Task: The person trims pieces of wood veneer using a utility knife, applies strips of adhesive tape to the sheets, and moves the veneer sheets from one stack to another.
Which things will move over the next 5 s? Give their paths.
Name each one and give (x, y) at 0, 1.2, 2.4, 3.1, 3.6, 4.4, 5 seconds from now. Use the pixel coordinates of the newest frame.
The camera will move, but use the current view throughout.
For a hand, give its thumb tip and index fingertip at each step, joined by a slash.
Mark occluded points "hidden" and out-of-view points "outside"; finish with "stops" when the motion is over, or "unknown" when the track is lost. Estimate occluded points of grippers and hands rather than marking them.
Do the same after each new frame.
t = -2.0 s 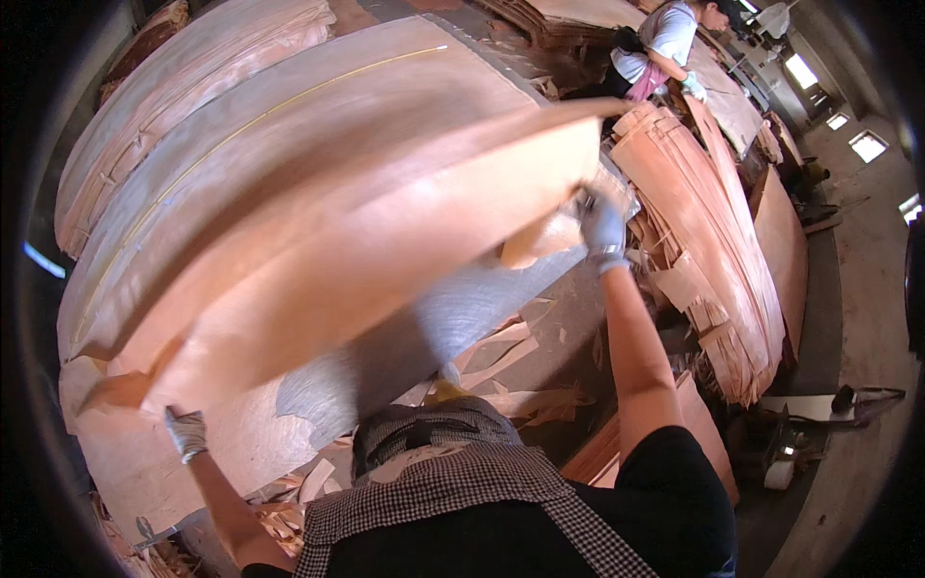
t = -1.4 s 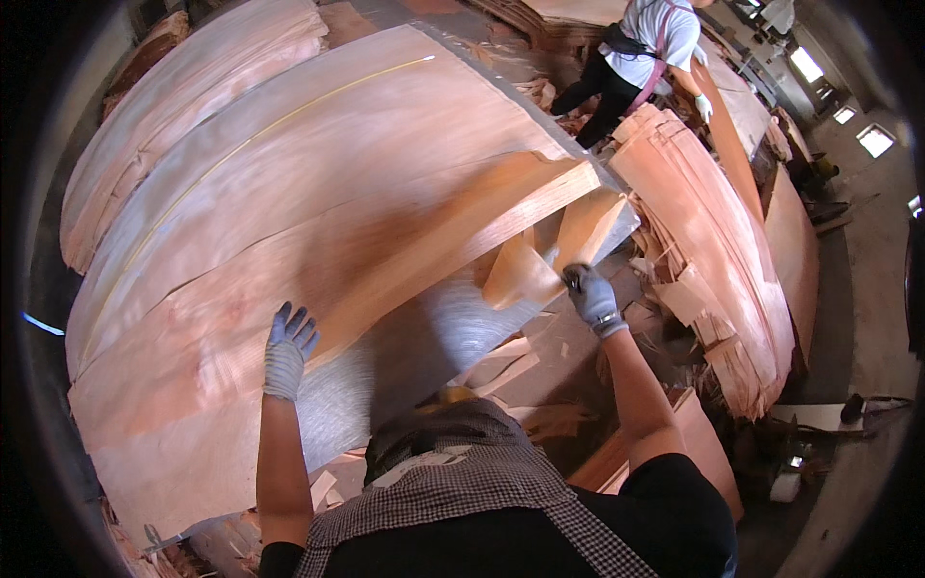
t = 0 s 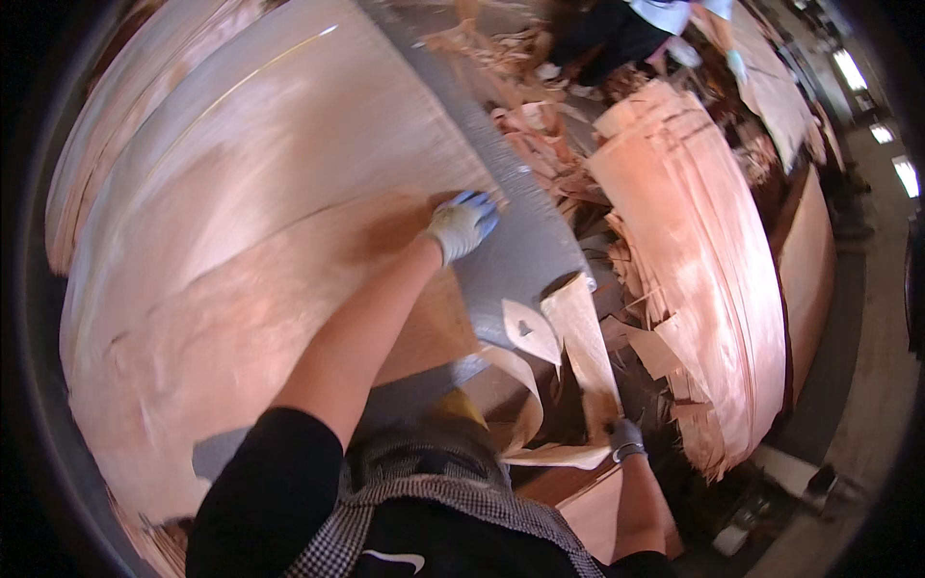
long knotted veneer sheet: (289, 311) (198, 306) (225, 359) (236, 389) (297, 354) (294, 339) (230, 340)
dark utility knife: (613, 428) (442, 329) hidden (366, 437) (360, 427) (371, 435) (307, 451)
curled veneer offcut: (581, 344) hidden hidden hidden (505, 377) stops
left hand: (488, 219)/(494, 197) (158, 410)/(166, 406) (188, 476)/(195, 474) (193, 495)/(197, 491) (200, 487)/(205, 479) (201, 488)/(205, 483) (195, 483)/(200, 481)
right hand: (617, 428)/(616, 427) (426, 292)/(416, 290) (312, 375)/(317, 372) (345, 410)/(343, 410) (349, 427)/(349, 419) (351, 422)/(349, 415) (301, 454)/(306, 443)

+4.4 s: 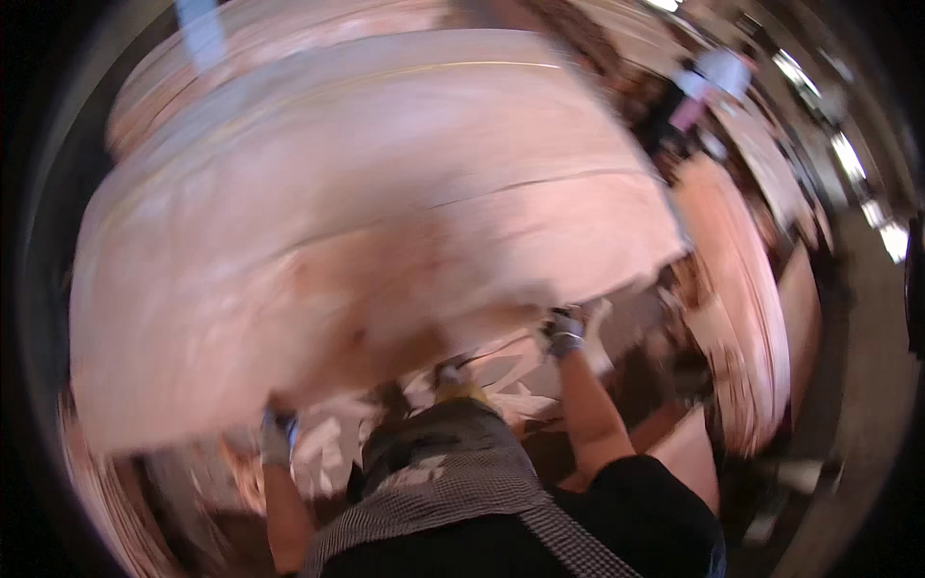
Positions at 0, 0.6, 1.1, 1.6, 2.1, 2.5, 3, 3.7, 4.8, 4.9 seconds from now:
long knotted veneer sheet: (390, 303) (252, 345) (259, 367) (270, 368) (326, 305) stops
dark utility knife: (556, 318) (479, 345) (390, 346) (451, 373) (607, 316) (661, 283) (435, 391) (461, 387) (202, 380) (168, 396)
thin veneer trimming: hidden hidden (437, 343) (490, 361) hidden hidden hidden hidden hidden hidden
left hand: (263, 420)/(269, 415) (240, 421)/(248, 421) (262, 471)/(261, 466) (274, 446)/(278, 435) (384, 398)/(386, 377) (374, 401)/(380, 380) (380, 399)/(387, 374) (375, 399)/(393, 376) (198, 462)/(183, 447) (184, 450)/(167, 436)
right hand: (541, 306)/(536, 303) (472, 349)/(475, 339) (383, 349)/(393, 357) (438, 378)/(445, 374) (596, 325)/(591, 316) (650, 287)/(647, 283) (430, 391)/(422, 388) (453, 383)/(447, 376) (210, 392)/(205, 382) (173, 403)/(167, 396)

